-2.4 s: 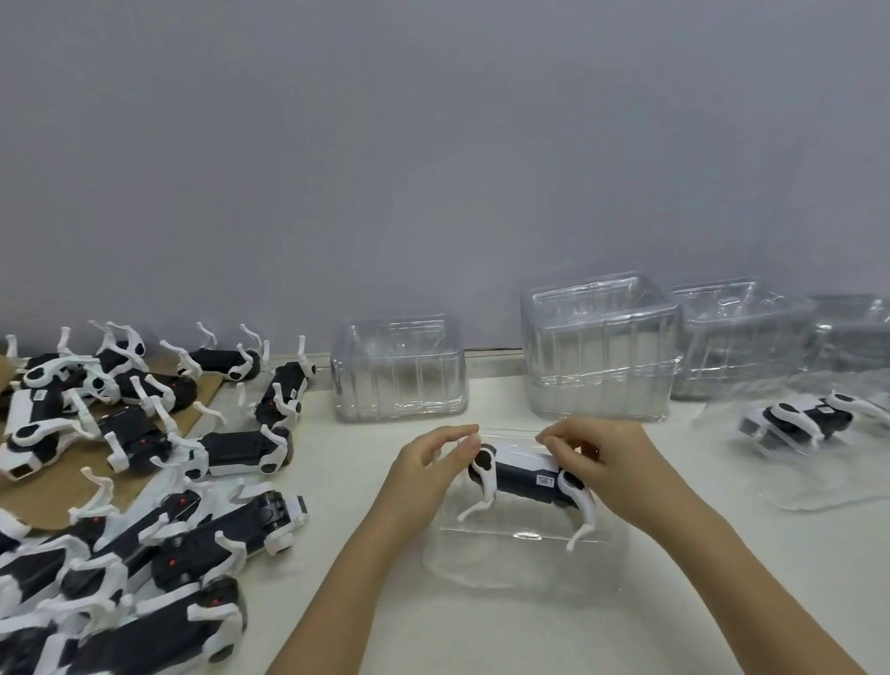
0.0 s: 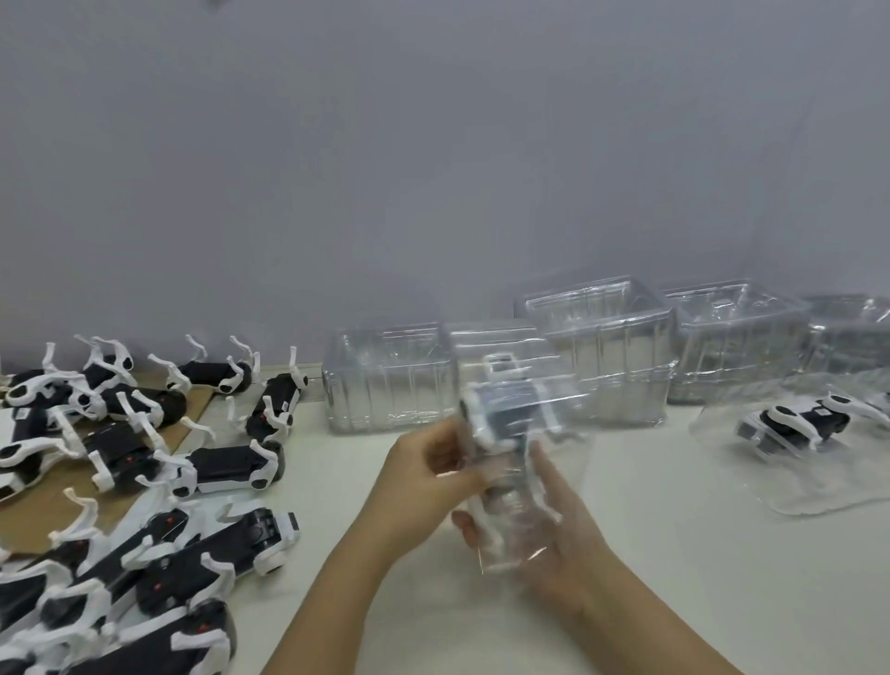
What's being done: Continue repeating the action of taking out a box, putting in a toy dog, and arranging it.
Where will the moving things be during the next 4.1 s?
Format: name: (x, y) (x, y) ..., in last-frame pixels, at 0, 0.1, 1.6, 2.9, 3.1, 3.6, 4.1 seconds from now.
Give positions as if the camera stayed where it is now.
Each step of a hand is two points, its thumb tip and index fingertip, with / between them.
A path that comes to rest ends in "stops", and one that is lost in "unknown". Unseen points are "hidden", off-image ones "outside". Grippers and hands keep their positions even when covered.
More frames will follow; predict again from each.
black and white toy robot dog: (512, 438) (515, 422) (742, 429) (762, 392) hidden hidden hidden
clear plastic tray: (517, 445) (504, 422) (737, 446) (747, 403) hidden hidden hidden
short stack of clear plastic trays: (392, 379) (392, 379) (392, 379) (392, 379) (392, 379) (375, 358) (404, 370)
left hand: (502, 478)/(498, 441) (448, 452)/(449, 401) (526, 511)/(554, 508) (364, 419)/(355, 404) (342, 431)/(331, 419) (359, 403)/(360, 406) (398, 394)/(396, 393)

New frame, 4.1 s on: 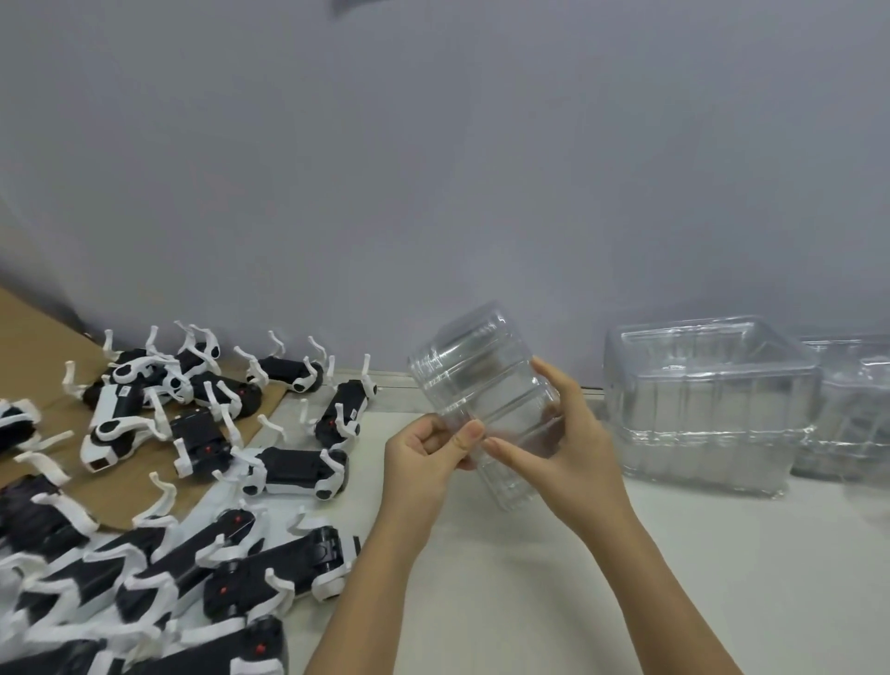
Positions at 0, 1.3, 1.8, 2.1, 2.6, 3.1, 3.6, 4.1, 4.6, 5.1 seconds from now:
clear plastic tray: hidden hidden hidden hidden hidden (506, 535) (495, 414) (465, 386) (487, 531) outside
short stack of clear plastic trays: (489, 401) hidden (456, 422) stops

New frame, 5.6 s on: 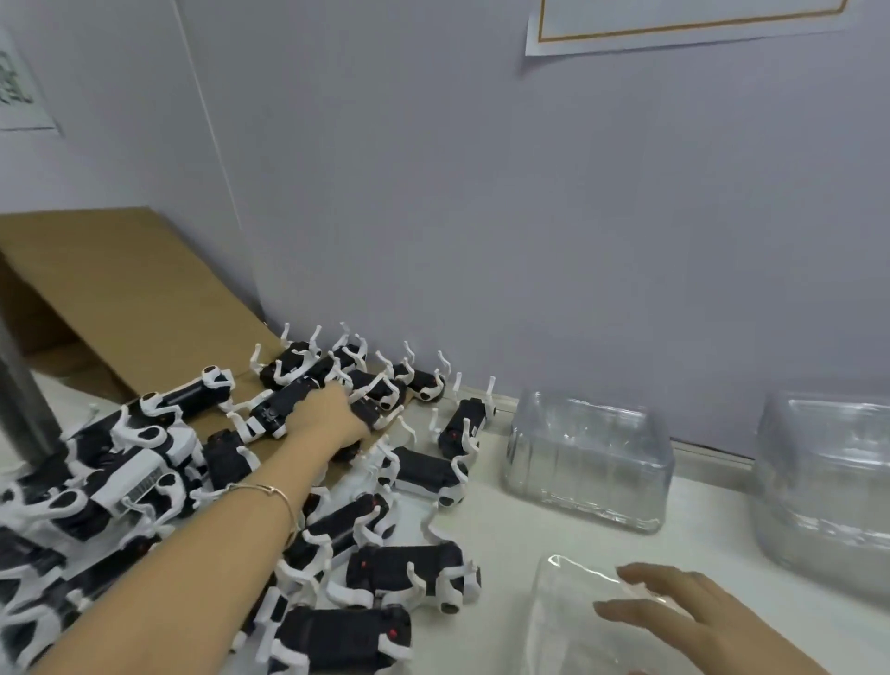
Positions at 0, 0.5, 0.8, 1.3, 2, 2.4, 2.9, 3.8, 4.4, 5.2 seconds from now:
black and white toy robot dog: (355, 422) (400, 351) (632, 424) (710, 509) (691, 510) (638, 493) (701, 563) outside (663, 562) (691, 558)
clear plastic tray: (605, 623) (605, 623) (605, 623) (605, 623) (605, 623) (605, 623) (605, 623) outside (666, 594) (698, 572)
left hand: (365, 430)/(341, 409) (397, 340)/(375, 331) (602, 380)/(641, 414) (563, 420)/(654, 506) (711, 595)/(666, 479) (610, 491)/(600, 469) (625, 505)/(634, 496) (649, 618)/(584, 529) (668, 498)/(620, 403) (683, 607)/(680, 520)
right hand: (622, 611)/(588, 635) (684, 553)/(691, 486) (625, 529)/(646, 427) (678, 510)/(709, 451) (663, 527)/(708, 488) (734, 526)/(787, 388) (703, 602)/(708, 532) (724, 644)/(709, 592) (734, 586)/(756, 486) (706, 584)/(660, 558)

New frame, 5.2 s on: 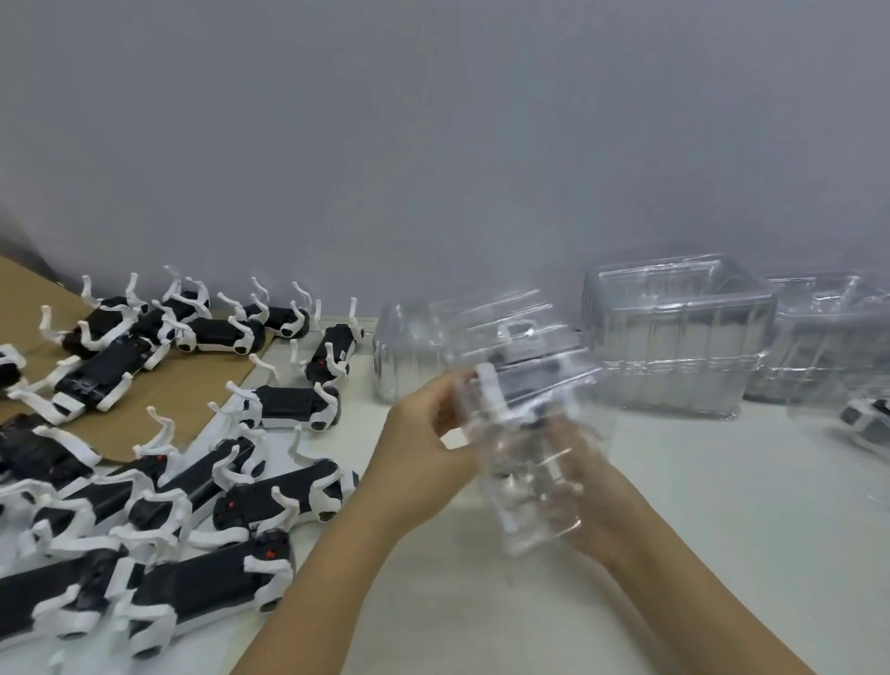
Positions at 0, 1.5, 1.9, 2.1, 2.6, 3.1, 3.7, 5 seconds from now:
black and white toy robot dog: (869, 420) (869, 420) outside outside hidden hidden hidden hidden
clear plastic tray: (851, 431) (851, 431) outside outside hidden hidden hidden hidden
black and white toy robot dog: (526, 411) hidden hidden hidden outside hidden hidden hidden
clear plastic tray: (526, 418) hidden hidden hidden outside hidden hidden hidden
short stack of clear plastic trays: (428, 351) (428, 351) (428, 351) (428, 351) (428, 351) (450, 339) (463, 346) (467, 358)

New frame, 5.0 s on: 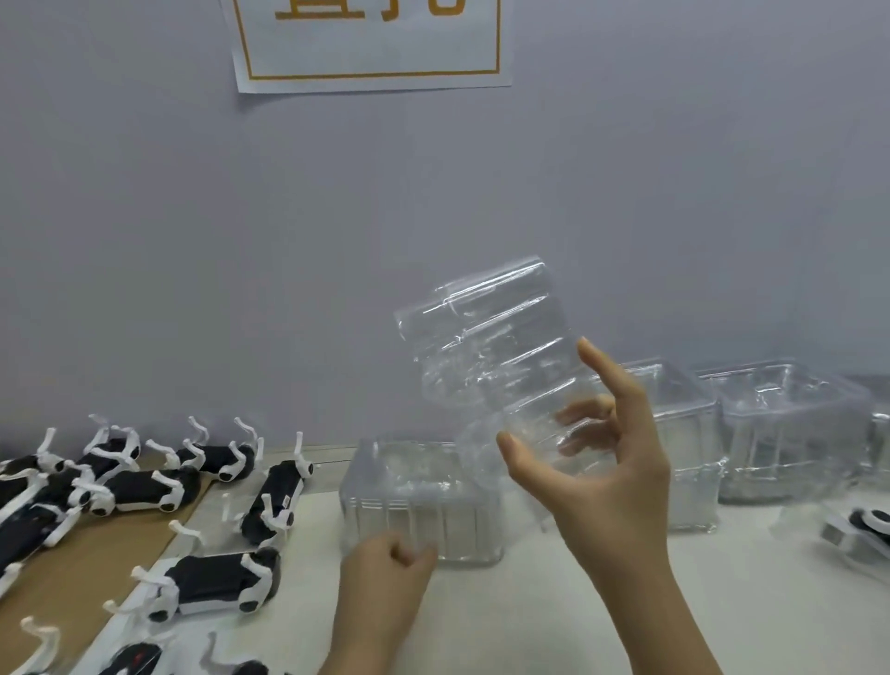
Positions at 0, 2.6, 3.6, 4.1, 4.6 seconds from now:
black and white toy robot dog: (146, 488) hidden (470, 453) (441, 457) (421, 479)
clear plastic tray: (501, 376) (428, 639) stops

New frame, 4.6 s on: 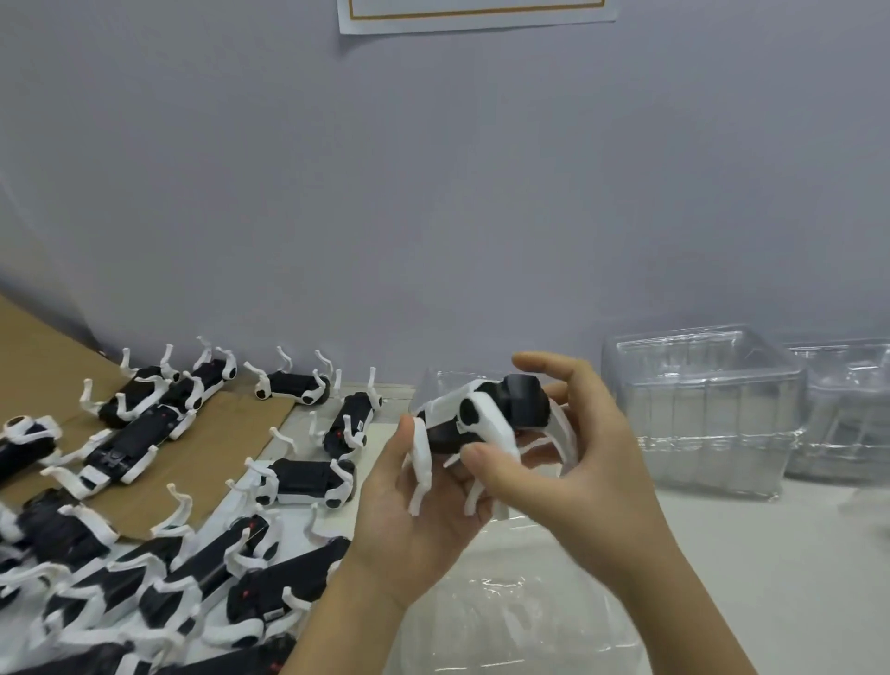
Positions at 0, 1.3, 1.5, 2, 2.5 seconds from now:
black and white toy robot dog: (484, 418) (511, 575) (523, 589) (528, 491) (548, 455)
clear plastic tray: (517, 605) (525, 621) (530, 629) (527, 507) (551, 472)
left hand: (438, 414)/(488, 420) (506, 633)/(434, 484) (485, 551)/(422, 461) (488, 468)/(432, 413) (389, 435)/(401, 387)
right hand: (471, 478)/(502, 362) (507, 560)/(470, 520) (515, 541)/(501, 470) (579, 493)/(598, 407) (578, 477)/(539, 457)

